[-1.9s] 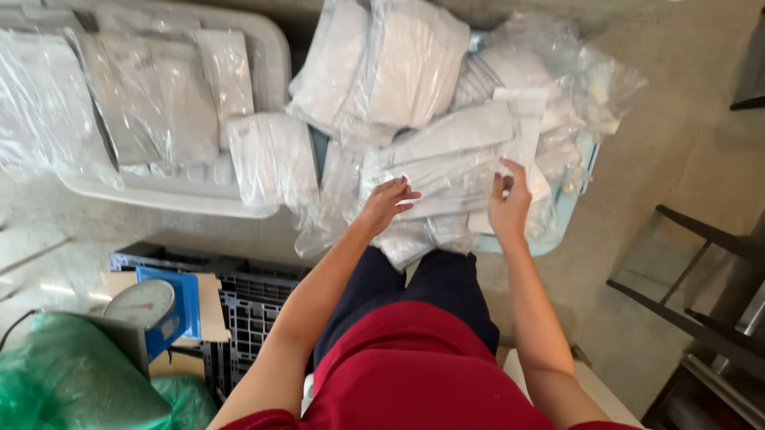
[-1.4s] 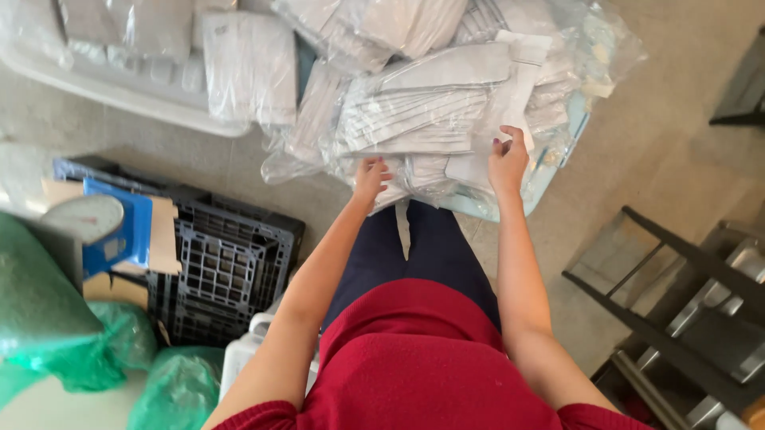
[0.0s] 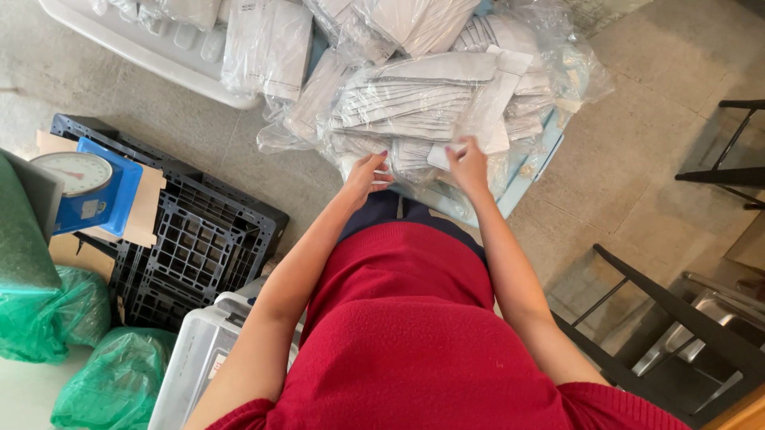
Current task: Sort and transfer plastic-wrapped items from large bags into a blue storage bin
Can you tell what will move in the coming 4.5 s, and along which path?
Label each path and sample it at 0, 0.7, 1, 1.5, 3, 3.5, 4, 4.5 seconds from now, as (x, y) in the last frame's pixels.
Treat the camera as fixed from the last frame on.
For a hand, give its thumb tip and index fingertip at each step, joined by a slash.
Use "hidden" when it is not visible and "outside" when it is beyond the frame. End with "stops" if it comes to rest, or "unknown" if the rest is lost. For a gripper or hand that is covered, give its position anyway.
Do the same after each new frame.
plastic-wrapped bundle of white pouches: hidden hidden hidden hidden outside outside outside (260, 36)
left hand: (387, 153)/(386, 162) (378, 148)/(379, 151) (383, 156)/(383, 162) (385, 156)/(384, 161) outside/(154, 17) outside outside outside
right hand: (443, 149)/(455, 140) (435, 69)/(464, 58) (463, 110)/(466, 116) (467, 114)/(482, 99) (242, 63)/(238, 56) (246, 60)/(241, 55) (233, 37)/(230, 32) (369, 19)/(366, 23)

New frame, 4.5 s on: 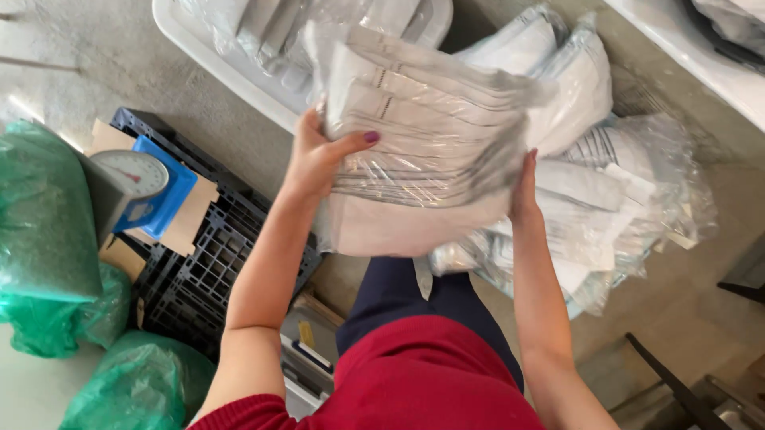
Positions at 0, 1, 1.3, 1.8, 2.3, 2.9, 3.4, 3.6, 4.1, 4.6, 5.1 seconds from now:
plastic-wrapped bundle of white pouches: (424, 143) (494, 257) (428, 295) (433, 288) (461, 280) (529, 250) (569, 224) (558, 225) (574, 231) (615, 201) (593, 183)
left hand: (388, 136)/(366, 105) (421, 239)/(432, 237) (362, 290)/(381, 279) (372, 290)/(386, 288) (397, 283)/(402, 285) (451, 245)/(445, 242) (584, 246)/(531, 207) (598, 268)/(540, 213) (632, 286)/(591, 219) (598, 247)/(599, 212) (573, 221)/(577, 214)
right hand: (534, 147)/(517, 139) (528, 296)/(540, 243) (452, 333)/(442, 284) (453, 314)/(445, 269) (492, 292)/(489, 258) (582, 266)/(589, 241) (588, 224)/(612, 203) (576, 221)/(592, 201) (623, 215)/(625, 223) (659, 212)/(670, 223) (633, 185)/(644, 195)

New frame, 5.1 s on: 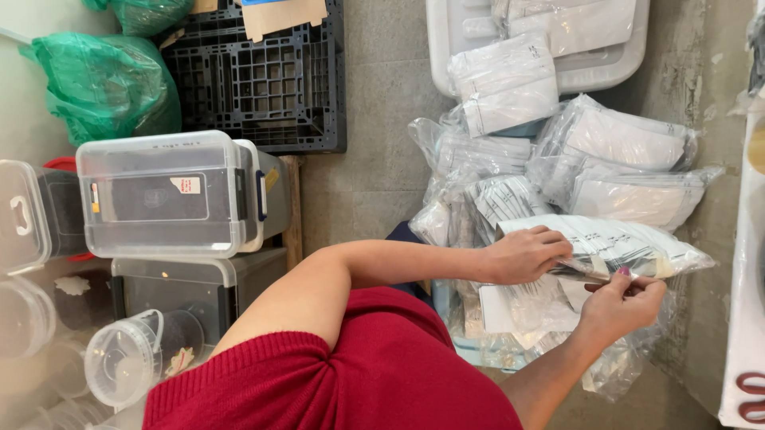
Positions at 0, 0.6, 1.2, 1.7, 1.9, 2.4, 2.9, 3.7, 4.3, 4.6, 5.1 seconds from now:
plastic-wrapped bundle of white pouches: (604, 247) (583, 277) (574, 259) (567, 242) (569, 243) (583, 249) (591, 295) (589, 301) (584, 315) (588, 328) (583, 323)
left hand: (559, 260)/(568, 258) (537, 305)/(555, 314) (547, 287)/(548, 288) (543, 264)/(543, 264) (545, 267)/(545, 265) (553, 244)/(558, 245) (528, 324)/(529, 324) (535, 326)/(525, 309) (534, 332)/(526, 318) (542, 351)/(532, 327) (536, 356)/(548, 352)
right hand: (627, 275)/(628, 286) (592, 357)/(603, 355) (570, 320)/(602, 305) (560, 283)/(580, 266) (569, 283)/(579, 270) (615, 259)/(613, 262) (571, 341)/(573, 344) (575, 359)/(583, 359) (592, 375)/(590, 370) (554, 356)/(565, 353) (562, 362)/(567, 360)

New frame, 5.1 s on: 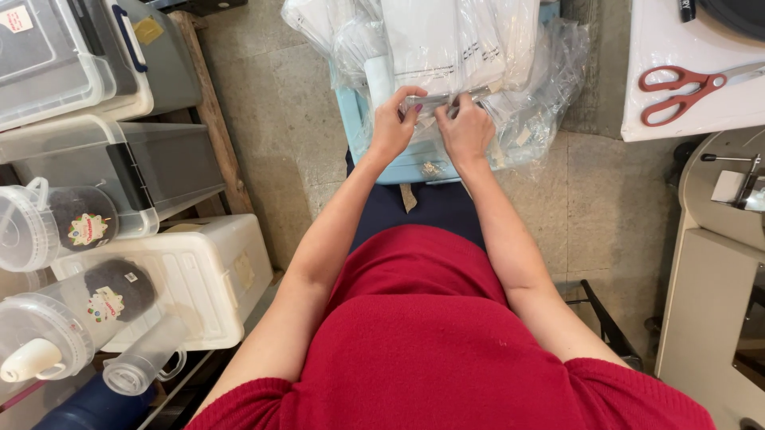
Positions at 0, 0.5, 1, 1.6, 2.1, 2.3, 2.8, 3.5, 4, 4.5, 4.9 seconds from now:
plastic-wrapped bundle of white pouches: (459, 45) (453, 36) (441, 102) (445, 90) (435, 32) (436, 33) (435, 37) (432, 52) (436, 55) (428, 54) (436, 57)
red-handled scissors: (700, 87) (700, 87) (700, 87) (700, 87) (700, 87) (700, 87) (696, 88) (684, 111) (571, 125) (507, 60) (661, 54)
left hand: (417, 108)/(425, 94) (392, 75)/(402, 54) (398, 176)/(408, 165) (398, 170)/(410, 167) (380, 109)/(393, 103) (380, 107)/(389, 104) (374, 106)/(386, 102) (393, 103)/(386, 104) (411, 107)/(406, 107) (385, 96)/(376, 91) (375, 98)/(365, 96)
right hand: (444, 105)/(454, 107) (517, 90)/(516, 85) (490, 103)/(486, 104) (488, 85)/(489, 75) (493, 27)/(507, 10) (630, 45)/(662, 32) (665, 86)/(661, 95) (643, 126)/(662, 138) (544, 128)/(549, 135) (489, 80)/(501, 86) (648, 78)/(666, 81)

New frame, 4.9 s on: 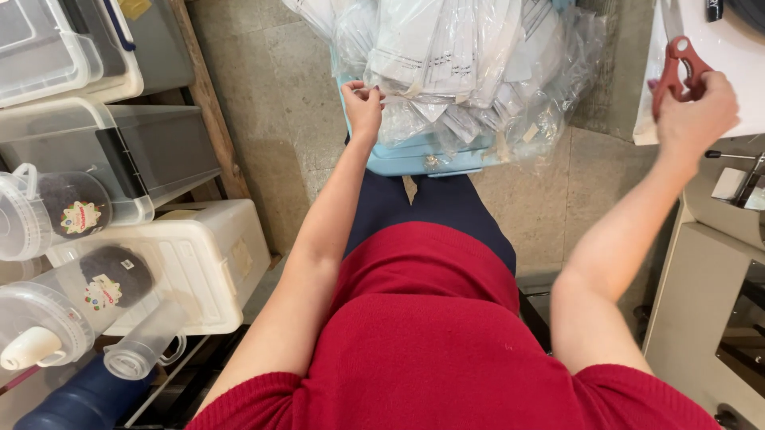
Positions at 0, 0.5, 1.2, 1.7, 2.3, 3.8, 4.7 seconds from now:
plastic-wrapped bundle of white pouches: (440, 45) (441, 44) (441, 14) outside (514, 10) (527, 70) (504, 48)
red-handled scissors: (680, 54) (704, 48) stops
left hand: (374, 88)/(363, 86) (436, 95)/(431, 100) (423, 42)/(420, 47) outside (506, 54)/(494, 55) (507, 76)/(491, 70) (521, 60)/(486, 72)
right hand: (662, 77)/(682, 82) (694, 82)/(743, 56) (440, 59)/(440, 43) outside (533, 11)/(538, 14) (549, 57)/(561, 54) (493, 84)/(525, 55)

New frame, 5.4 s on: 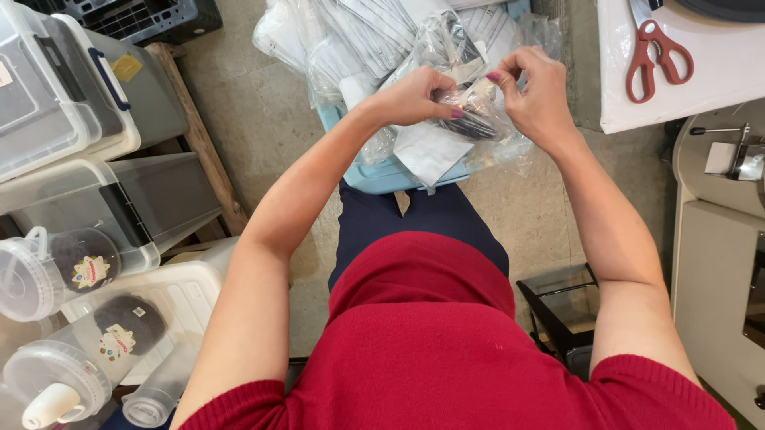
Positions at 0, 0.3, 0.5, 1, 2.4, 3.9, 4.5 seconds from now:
plastic-wrapped bundle of white pouches: (458, 81) (452, 83) (444, 90) (441, 89) (432, 61) (439, 60) (449, 70)
left hand: (463, 116)/(437, 110) (472, 115)/(450, 118) (464, 120)/(423, 116) (447, 127)/(424, 129) (453, 73)/(438, 89) (451, 74)/(453, 97) (466, 102)/(482, 95)
right hand: (490, 70)/(506, 84) (481, 81)/(491, 94) (473, 85)/(483, 96) (473, 72)/(486, 88) (465, 77)/(467, 53) (469, 96)/(464, 91) (473, 84)/(475, 86)

